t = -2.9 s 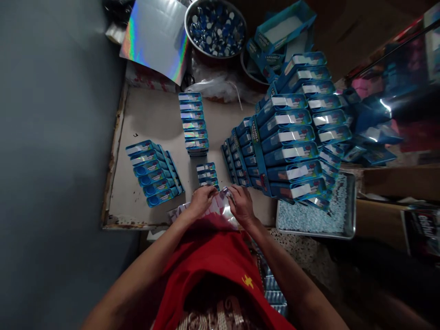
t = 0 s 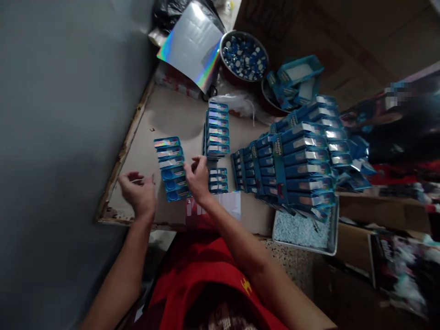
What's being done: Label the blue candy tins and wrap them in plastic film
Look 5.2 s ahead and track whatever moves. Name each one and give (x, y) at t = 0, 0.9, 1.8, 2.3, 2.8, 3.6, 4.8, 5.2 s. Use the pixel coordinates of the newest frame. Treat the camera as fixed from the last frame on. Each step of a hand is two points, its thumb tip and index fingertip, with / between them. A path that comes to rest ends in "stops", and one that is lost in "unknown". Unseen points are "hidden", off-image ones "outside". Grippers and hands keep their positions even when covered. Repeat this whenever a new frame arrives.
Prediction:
holographic sticker sheet: (213, 209) (219, 212) (217, 216) (217, 216) (216, 217) (226, 211) (228, 206) (226, 206)
left hand: (154, 177)/(141, 177) (234, 201)/(233, 202) (235, 201)/(236, 202) (233, 201)/(234, 202) (231, 201)/(231, 203) (224, 209)/(223, 210) (236, 202)/(226, 192) (228, 196)/(222, 193)
right hand: (187, 165)/(194, 160) (240, 205)/(238, 202) (236, 206)/(233, 205) (236, 207)/(233, 205) (235, 207)/(233, 205) (236, 195)/(233, 195) (233, 195)/(229, 194) (230, 199)/(224, 193)

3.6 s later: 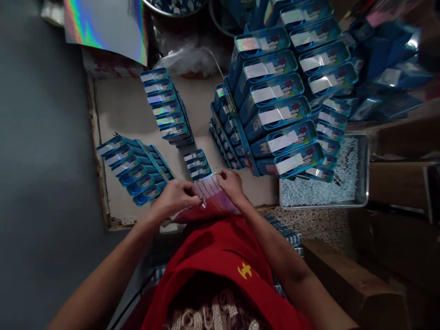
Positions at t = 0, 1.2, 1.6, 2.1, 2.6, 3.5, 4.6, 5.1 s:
holographic sticker sheet: (208, 198) (200, 197) stops
left hand: (198, 199)/(198, 201) (199, 191)/(191, 182) (190, 187)/(190, 184) (189, 190)/(188, 192) (189, 192)/(191, 194) (187, 188)/(187, 193) (187, 189)/(189, 193) (186, 191)/(185, 198)
right hand: (219, 176)/(216, 178) (195, 184)/(195, 183) (195, 189)/(187, 184) (194, 194)/(192, 193) (193, 192)/(192, 190) (192, 192)/(191, 189) (192, 188)/(194, 191) (200, 185)/(197, 185)

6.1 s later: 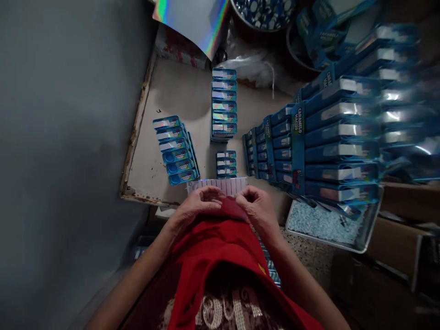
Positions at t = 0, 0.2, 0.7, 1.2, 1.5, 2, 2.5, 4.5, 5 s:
holographic sticker sheet: (218, 194) (218, 194) (218, 194) (218, 194) (218, 194) (218, 194) (218, 194) (218, 216) (223, 215)
holographic label strip: hidden (232, 196) (218, 196) (160, 165) (162, 158) (166, 159) (172, 157) stops
left hand: (222, 209)/(220, 191) (226, 209)/(224, 195) (210, 198)/(206, 198) (155, 163)/(152, 168) (156, 157)/(153, 161) (160, 159)/(158, 161) (173, 183)/(167, 182) (211, 207)/(212, 205) (208, 206)/(207, 205)
right hand: (236, 198)/(239, 203) (238, 196)/(241, 201) (226, 195)/(230, 198) (173, 159)/(180, 164) (174, 153)/(181, 157) (176, 153)/(186, 156) (218, 171)/(220, 168) (221, 210)/(219, 207) (240, 205)/(239, 206)

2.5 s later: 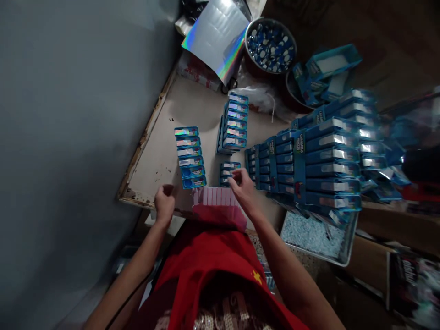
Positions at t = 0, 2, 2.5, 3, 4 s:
holographic sticker sheet: (219, 205) (223, 224) (227, 224) (239, 218) (234, 207)
left hand: (181, 188)/(174, 187) (218, 213)/(218, 212) (215, 212)/(212, 212) (217, 202)/(213, 203) (215, 195)/(216, 198)
right hand: (228, 179)/(230, 176) (226, 217)/(224, 215) (244, 213)/(242, 214) (262, 203)/(261, 207) (215, 210)/(213, 201)

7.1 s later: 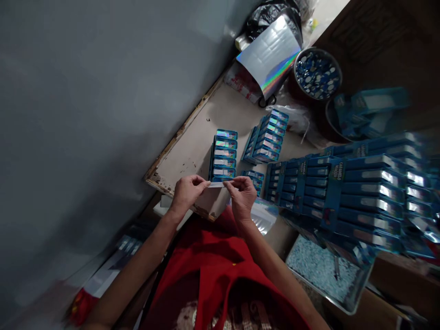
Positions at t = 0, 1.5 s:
right hand: (226, 181)/(234, 181) (269, 224)/(267, 225)

